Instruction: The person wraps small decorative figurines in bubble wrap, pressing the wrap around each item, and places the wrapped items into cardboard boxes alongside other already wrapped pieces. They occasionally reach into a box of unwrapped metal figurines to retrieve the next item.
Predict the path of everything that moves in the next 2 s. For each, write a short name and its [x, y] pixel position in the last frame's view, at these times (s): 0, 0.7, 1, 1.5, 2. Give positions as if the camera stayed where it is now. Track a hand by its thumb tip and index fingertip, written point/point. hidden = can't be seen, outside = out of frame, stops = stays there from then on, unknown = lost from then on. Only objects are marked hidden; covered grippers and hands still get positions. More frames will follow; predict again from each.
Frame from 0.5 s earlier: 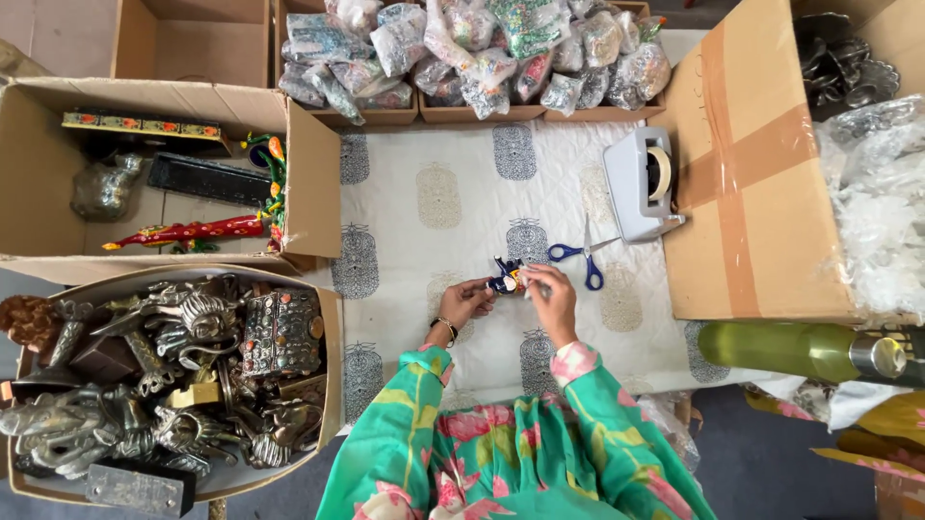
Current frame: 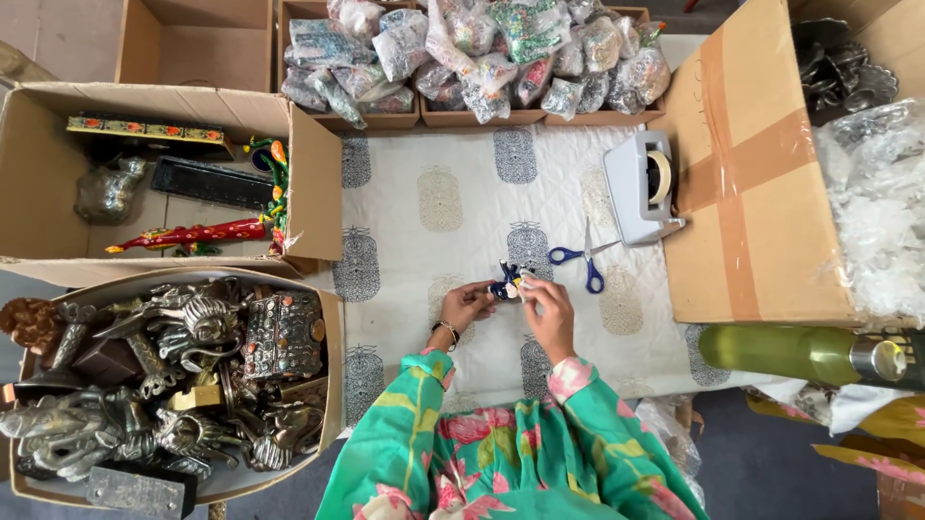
small white wiping cloth: [523, 286] [534, 275] [529, 285] [541, 277] [540, 295]
right hand: [525, 297]/[520, 286] [542, 279]/[534, 263] [534, 296]/[531, 281] [541, 288]/[542, 272] [543, 288]/[542, 274]

